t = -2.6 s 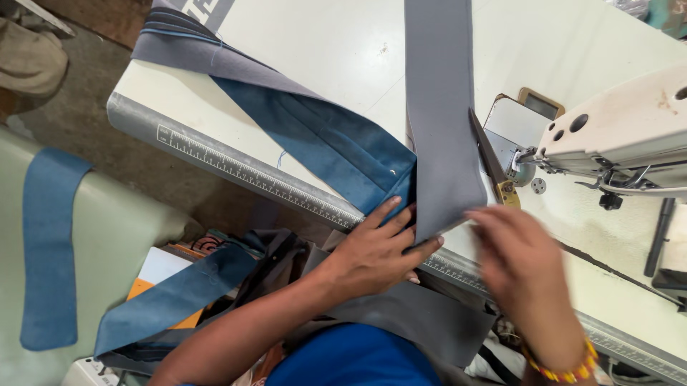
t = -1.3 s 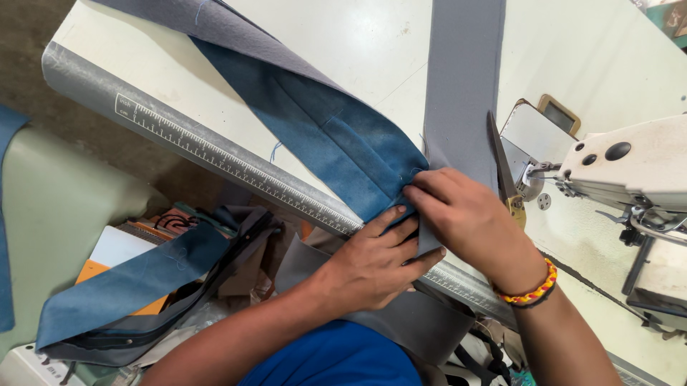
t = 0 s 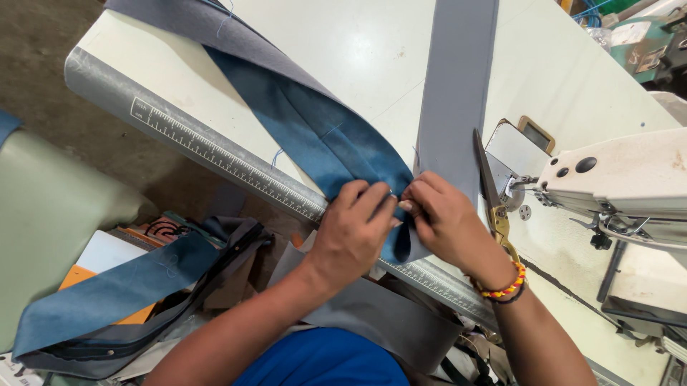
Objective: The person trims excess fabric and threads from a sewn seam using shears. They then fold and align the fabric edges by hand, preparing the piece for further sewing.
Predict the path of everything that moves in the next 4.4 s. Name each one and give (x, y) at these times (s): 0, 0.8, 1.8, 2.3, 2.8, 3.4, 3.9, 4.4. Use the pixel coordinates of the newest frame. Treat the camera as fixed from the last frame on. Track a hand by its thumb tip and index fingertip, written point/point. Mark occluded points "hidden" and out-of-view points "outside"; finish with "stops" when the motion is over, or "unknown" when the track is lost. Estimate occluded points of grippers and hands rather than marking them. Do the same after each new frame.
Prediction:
long grey and blue sewn fabric strip: (381, 177) (382, 174) (346, 174) (353, 194) (366, 214) (351, 144) (349, 165) (353, 178)
left hand: (397, 224)/(394, 199) (390, 227)/(393, 189) (354, 229)/(373, 184) (346, 228)/(365, 185) (360, 248)/(363, 192) (371, 171)/(366, 173) (367, 198)/(362, 197) (376, 216)/(368, 214)
right hand: (411, 203)/(412, 200) (408, 198)/(410, 205) (395, 229)/(381, 217) (374, 263)/(376, 221) (391, 269)/(396, 258) (429, 189)/(440, 183) (388, 215)/(392, 201) (390, 231)/(395, 214)

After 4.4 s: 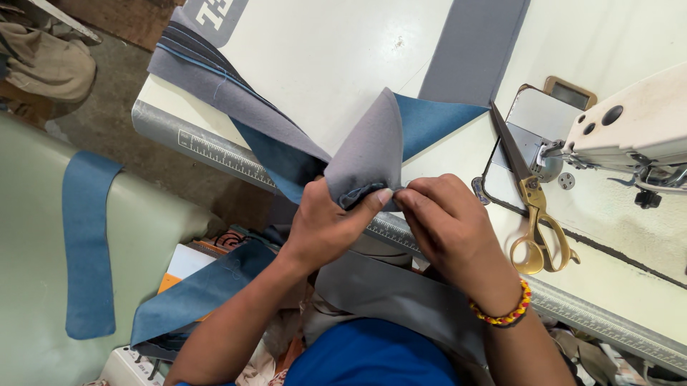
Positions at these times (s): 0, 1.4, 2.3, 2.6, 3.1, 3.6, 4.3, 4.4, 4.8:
long grey and blue sewn fabric strip: (360, 163) (362, 152) (356, 153) (357, 149) (379, 160) (392, 165) stops
left hand: (386, 195)/(381, 195) (385, 182)/(376, 176) (383, 182)/(372, 171) (379, 171)/(375, 170) (366, 158)/(362, 190) (377, 220)/(390, 197) (377, 231)/(392, 201) (386, 236)/(394, 205) (382, 233)/(386, 196)
right hand: (402, 208)/(401, 190) (404, 203)/(403, 208) (408, 206)/(408, 191) (429, 219)/(431, 193) (400, 212)/(400, 200) (419, 218)/(421, 203) (408, 283)/(414, 273) (416, 276)/(417, 264) (417, 241)/(391, 228)

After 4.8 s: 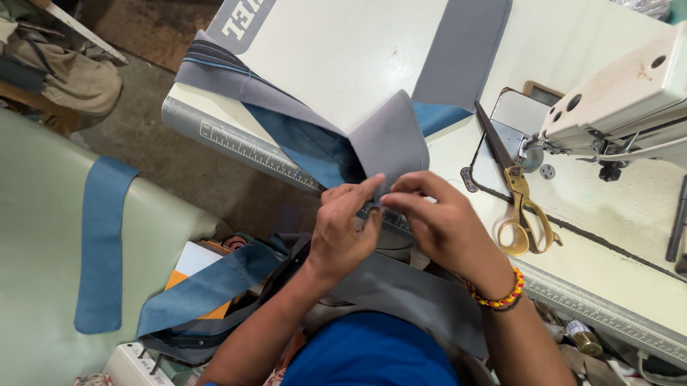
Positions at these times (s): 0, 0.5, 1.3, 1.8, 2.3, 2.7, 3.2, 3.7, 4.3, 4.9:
long grey and blue sewn fabric strip: (386, 148) (384, 148) (374, 179) (382, 172) (393, 143) (389, 130) (403, 133) (413, 135) (430, 124) (443, 126)
brass-handled tailor's shears: (515, 179) (515, 179) (515, 179) (515, 179) (515, 179) (515, 179) (515, 179) (516, 182) (447, 294) (425, 281)
left hand: (378, 210)/(381, 174) (389, 230)/(355, 153) (363, 228)/(359, 209) (385, 230)/(368, 209) (389, 191)/(386, 183) (381, 202)/(388, 192) (391, 184)/(397, 170) (409, 193)/(413, 182) (428, 176)/(422, 164) (440, 174)/(441, 178)
right hand: (408, 211)/(384, 196) (391, 213)/(373, 197) (374, 224)/(380, 216) (389, 214)/(390, 213) (403, 186)/(405, 175) (407, 181)/(392, 167) (510, 206)/(515, 194) (511, 232)/(523, 213) (446, 330)/(434, 345) (425, 312)/(408, 328)

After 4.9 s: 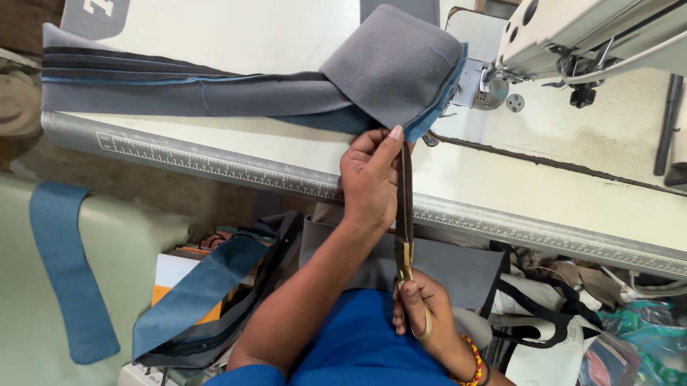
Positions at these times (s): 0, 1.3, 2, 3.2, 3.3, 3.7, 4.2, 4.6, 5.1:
long grey and blue sewn fabric strip: (386, 73) (393, 79) (391, 79) (392, 78) (393, 78) (388, 95) (383, 131) (386, 134) (395, 104)
brass-handled tailor's shears: (405, 249) (406, 250) (404, 250) (400, 254) (400, 254) (449, 248) (449, 165) (462, 171) (471, 154)
left hand: (394, 133)/(397, 136) (404, 137)/(407, 142) (400, 135)/(406, 140) (395, 136)/(404, 141) (395, 136)/(403, 140) (382, 157)/(387, 158) (383, 200)/(362, 192) (406, 217)/(391, 199) (417, 169)/(390, 177)
right hand: (409, 282)/(396, 299) (406, 279)/(396, 299) (404, 281)/(393, 301) (395, 283)/(392, 307) (395, 285)/(394, 308) (405, 293)/(429, 288) (400, 217)/(415, 206) (411, 222)/(426, 209) (427, 196)/(442, 188)

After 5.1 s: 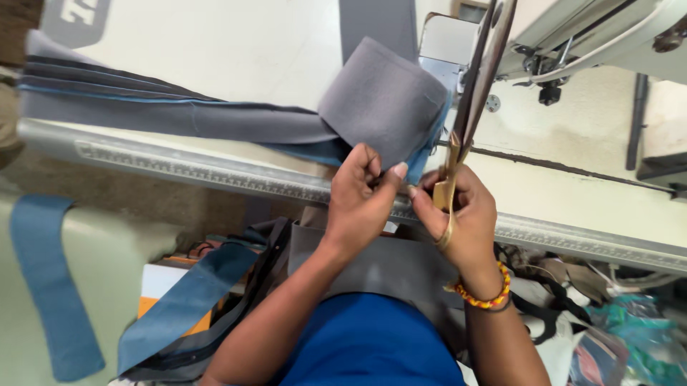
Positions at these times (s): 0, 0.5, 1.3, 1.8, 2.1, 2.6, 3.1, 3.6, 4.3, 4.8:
long grey and blue sewn fabric strip: (378, 105) (385, 98) (386, 99) (386, 99) (385, 97) (386, 99) (383, 132) (393, 125) (413, 108) (415, 109)
brass-handled tailor's shears: (454, 152) (416, 285) (416, 269) (417, 269) (414, 269) (445, 268) (460, 180) (468, 179) (421, 285) (424, 284)
left hand: (402, 169)/(376, 178) (406, 154)/(379, 161) (406, 157)/(384, 161) (407, 158)/(384, 163) (405, 157)/(380, 162) (405, 159)/(382, 162) (397, 200)/(374, 201) (409, 191)/(384, 198) (431, 177)/(403, 180) (431, 180)/(407, 183)
right hand: (413, 195)/(427, 187) (410, 316)/(409, 333) (407, 299)/(406, 317) (403, 294)/(405, 314) (403, 297)/(404, 318) (405, 300)/(417, 298) (411, 217)/(423, 214) (421, 216)/(433, 216) (411, 316)/(406, 330) (414, 311)/(410, 327)

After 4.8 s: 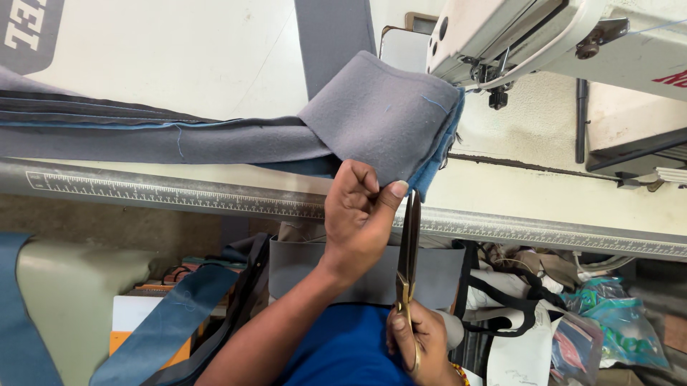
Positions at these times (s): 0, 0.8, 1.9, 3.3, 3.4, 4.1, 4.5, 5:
long grey and blue sewn fabric strip: (378, 118) (377, 119) (348, 127) (350, 122) (350, 122) (349, 125) (342, 143) (340, 161)
brass-handled tailor's shears: (405, 287) (404, 284) (412, 290) (391, 284) (391, 284) (395, 287) (430, 269) (412, 208)
left hand: (400, 185)/(377, 190) (398, 181)/(373, 188) (378, 194)/(377, 178) (377, 189)/(380, 177) (376, 189)/(380, 177) (372, 195)/(376, 181) (362, 211)/(367, 200) (343, 224)/(351, 214)
right hand: (396, 315)/(394, 333) (392, 313)/(390, 326) (400, 321)/(402, 336) (390, 312)/(388, 334) (389, 312)/(389, 336) (389, 328)/(394, 339) (398, 305)/(411, 293) (373, 240)/(384, 234)

